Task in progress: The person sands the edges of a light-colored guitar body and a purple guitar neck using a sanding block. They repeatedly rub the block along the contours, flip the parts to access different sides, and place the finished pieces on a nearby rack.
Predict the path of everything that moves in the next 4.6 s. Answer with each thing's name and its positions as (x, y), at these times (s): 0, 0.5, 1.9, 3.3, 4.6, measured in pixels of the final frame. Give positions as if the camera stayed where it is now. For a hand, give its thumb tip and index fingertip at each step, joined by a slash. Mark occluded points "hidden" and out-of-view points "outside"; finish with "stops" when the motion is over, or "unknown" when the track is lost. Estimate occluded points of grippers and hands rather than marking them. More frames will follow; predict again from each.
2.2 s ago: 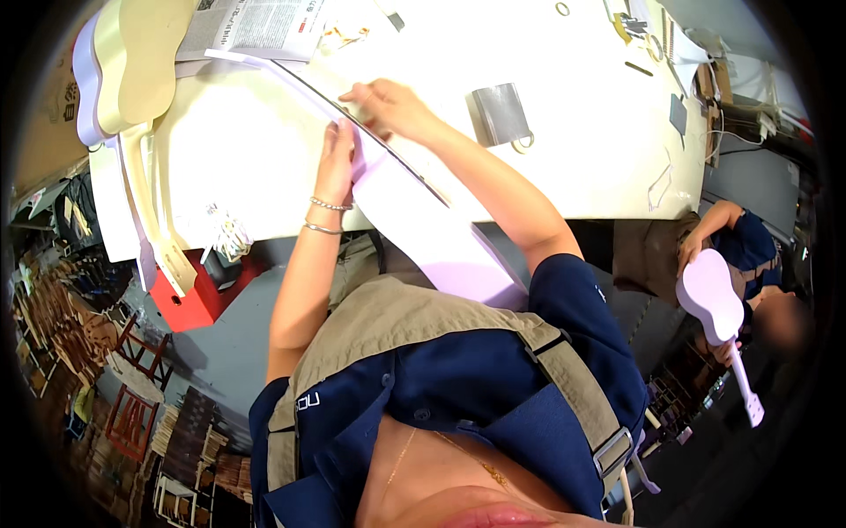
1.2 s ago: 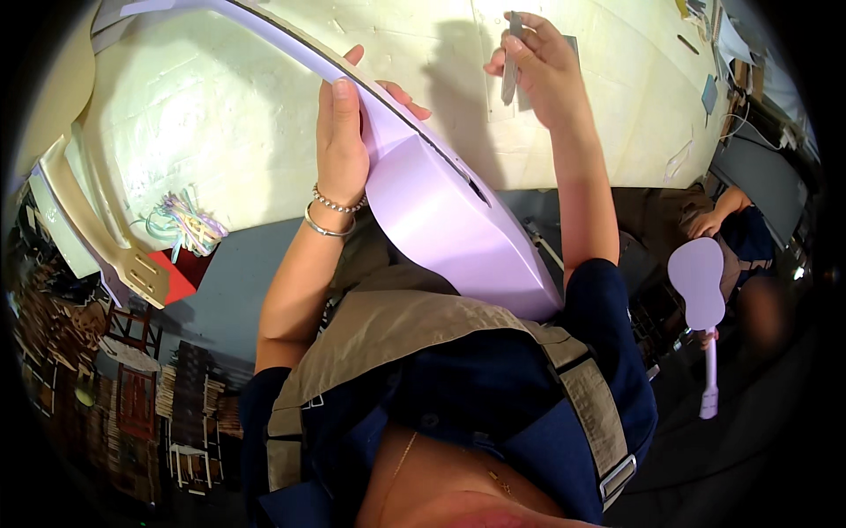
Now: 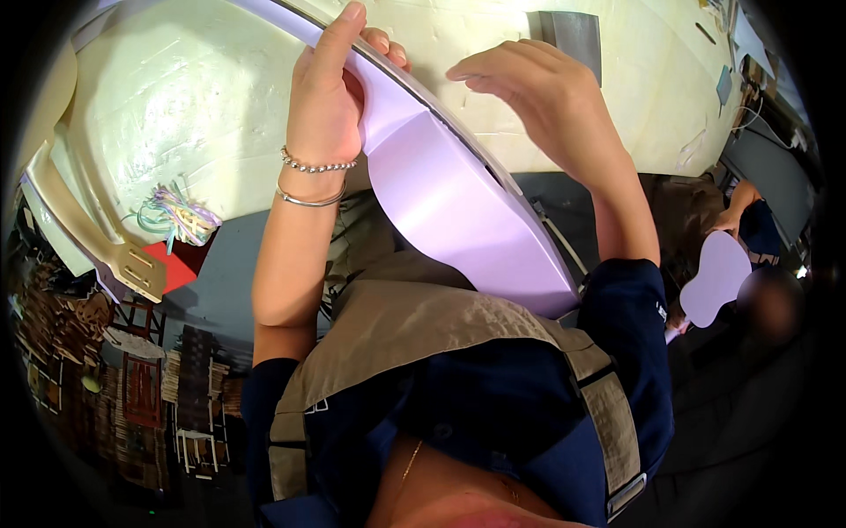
tape-wrapped scraper blade: (496, 84) (438, 101) (442, 105) hidden (547, 36)
thin translucent guide strip: (420, 90) (415, 82) (417, 85) (396, 82) hidden
left hand: (352, 12)/(365, 32) (360, 15)/(371, 42) (360, 13)/(366, 40) (341, 17)/(355, 37) (400, 81)/(363, 24)
right hand: (483, 87)/(464, 71) (476, 100)/(483, 100) (482, 100)/(491, 100) (502, 136)/(498, 129) (534, 18)/outside

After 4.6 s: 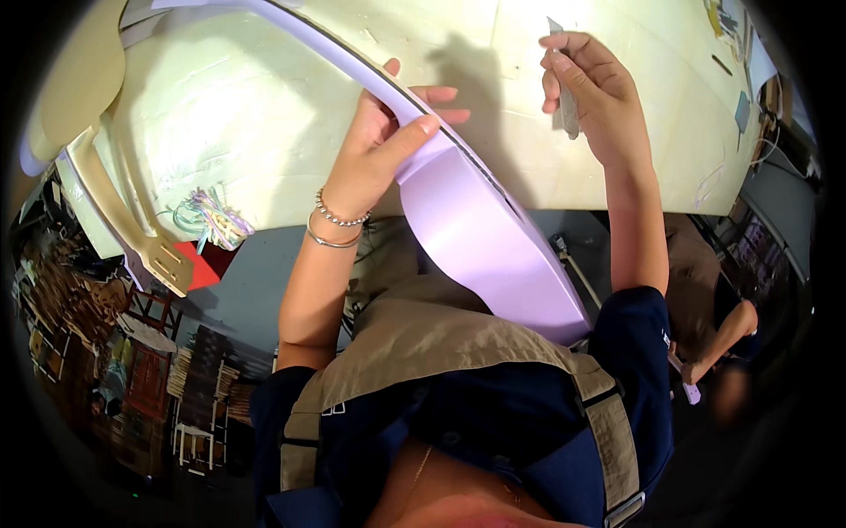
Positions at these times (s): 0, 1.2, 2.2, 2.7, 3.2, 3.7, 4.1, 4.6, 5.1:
purple ukulele: (449, 198) (452, 174) (455, 183) (458, 191) stops
tape-wrapped scraper blade: (566, 82) outside (450, 11) (503, 68) (537, 134) (491, 55) hidden hidden hidden
gray and blue sanding block: (583, 112) (583, 112) (583, 112) (583, 112) (583, 112) (583, 112) (587, 89) (519, 124) (500, 112)
left hand: (430, 120)/(400, 61) (411, 99)/(410, 66) (384, 88)/(434, 87) (379, 89)/(406, 63) (373, 84)/(400, 60) (393, 89)/(400, 59) (442, 114)/(405, 63) (372, 76)/(389, 59) (373, 74)/(393, 58)
right hand: (554, 64)/(535, 31) outside (405, 54)/(383, 40) (459, 102)/(437, 88) (494, 133)/(475, 121) (502, 44)/(495, 40) (567, 86)/(616, 53) (516, 141)/(502, 84) (487, 136)/(489, 84)

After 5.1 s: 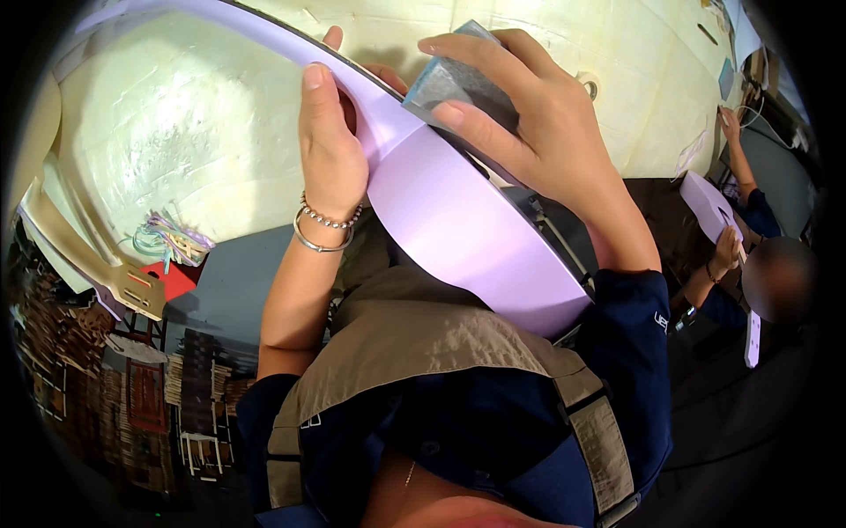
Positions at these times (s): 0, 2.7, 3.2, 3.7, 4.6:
purple ukulele: (426, 185) outside (355, 19) outside outside
gray and blue sanding block: (463, 92) (555, 154) (504, 137) (501, 122) (560, 19)
left hand: (308, 65)/(337, 39) outside (422, 21)/outside unknown
right hand: (448, 123)/(448, 61) (557, 103)/(543, 61) (489, 139)/(498, 93) (464, 126)/(483, 81) outside

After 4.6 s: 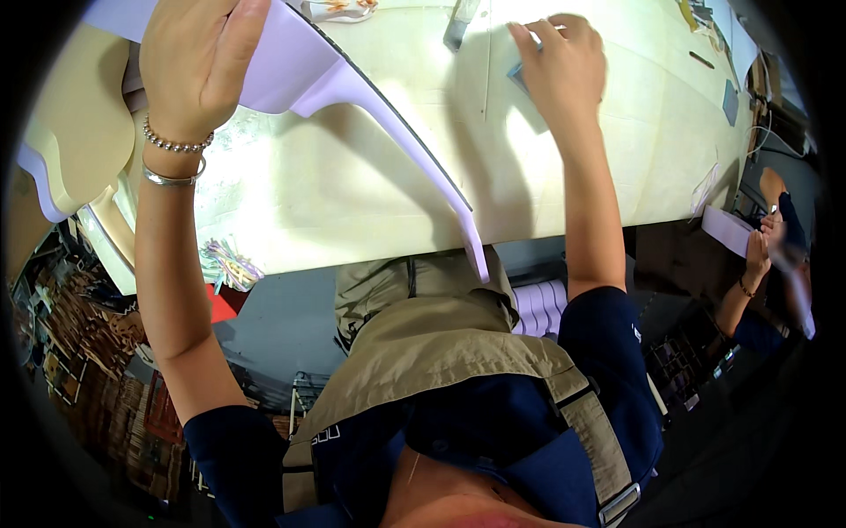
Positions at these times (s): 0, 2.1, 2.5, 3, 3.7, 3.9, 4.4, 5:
purple ukulele: (304, 73) hidden hidden (318, 82) (283, 67) (285, 72) (269, 72) (289, 81)
tape-wrapped scraper blade: (461, 21) (459, 58) (465, 67) (534, 120) (503, 63) (483, 145) (477, 59) (356, 59)
gray and blue sanding block: (531, 87) (548, 70) stops
thin translucent guide strip: (497, 59) (497, 59) (497, 59) (497, 59) (477, 54) (422, 124) (383, 108) (396, 121)
right hand: (511, 34)/(535, 25) (392, 74)/(378, 66) (404, 91)/(389, 79) (485, 122)/(469, 109) (469, 50)/(490, 33) (434, 149)/(439, 111) (471, 61)/(454, 10) (382, 62)/(382, 55)

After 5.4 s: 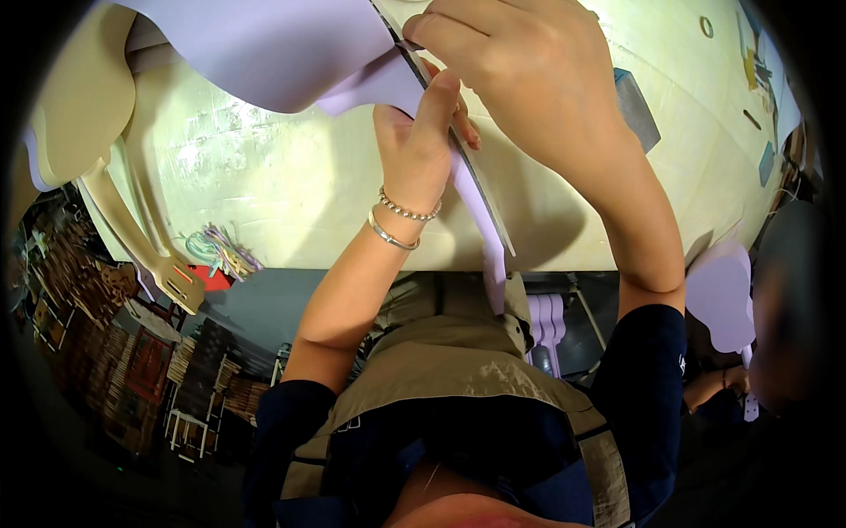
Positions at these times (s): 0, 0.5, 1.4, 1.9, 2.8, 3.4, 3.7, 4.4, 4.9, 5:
purple ukulele: (337, 55) (336, 55) (339, 58) (338, 58) (340, 59) (340, 66) (340, 67) (346, 70) stops
tape-wrapped scraper blade: (411, 46) (411, 38) (424, 52) (423, 51) (417, 41) (440, 87) (427, 60) (460, 125) (464, 138) (455, 114)
left hand: (451, 76)/(446, 90) (452, 74)/(447, 93) (455, 71)/(449, 92) (456, 72)/(449, 96) (370, 89)/(459, 97) (379, 83)/(459, 108) (373, 81)/(456, 99) (344, 84)/(436, 71) (345, 85)/(435, 70) (336, 80)/(428, 63)
right hand: (453, 58)/(456, 48) (461, 62)/(465, 52) (464, 66)/(475, 58) (466, 65)/(469, 53) (463, 66)/(473, 58) (473, 100)/(482, 93) (466, 81)/(477, 77) (480, 110)/(506, 122) (503, 136)/(483, 126) (478, 107)/(501, 120)

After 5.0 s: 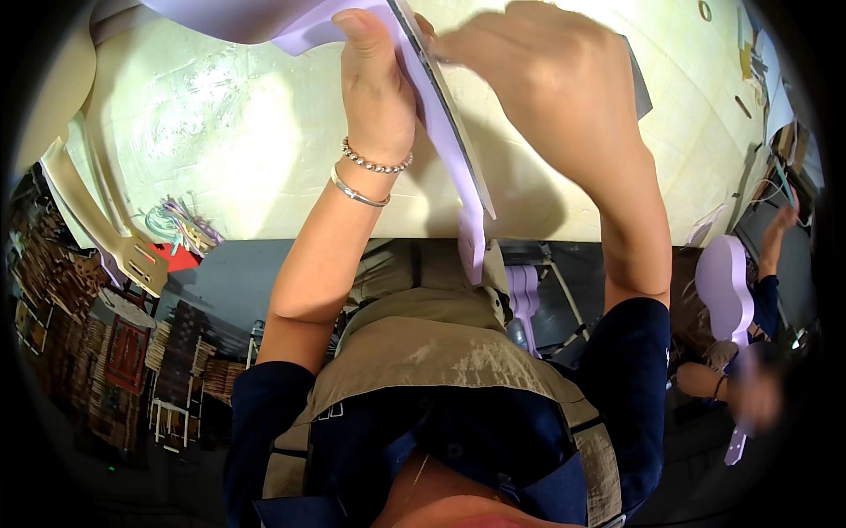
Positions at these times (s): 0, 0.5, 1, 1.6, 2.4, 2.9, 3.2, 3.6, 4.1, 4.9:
purple ukulele: (315, 18) (307, 21) (312, 14) outside (466, 479) (391, 366) (382, 349) (378, 345) (362, 309) (378, 340)
tape-wrapped scraper blade: (438, 59) (445, 84) (521, 141) (571, 103) stops
left hand: (303, 21)/(409, 10) (310, 18)/(408, 18) (324, 7)/(413, 16) (422, 43)/outside (401, 375)/(409, 360) (428, 280)/(422, 266) (427, 280)/(421, 266) (430, 291)/(425, 275) (424, 299)/(418, 279) (423, 304)/(417, 287)
right hand: (466, 49)/(492, 65) (495, 91)/(475, 75) (488, 165)/(490, 132) (479, 209)/(503, 172) (385, 390)/(397, 379) (361, 319)/(359, 315) (355, 313)/(352, 309) (360, 310)/(360, 310) (346, 304)/(345, 303) (368, 309)/(369, 313)

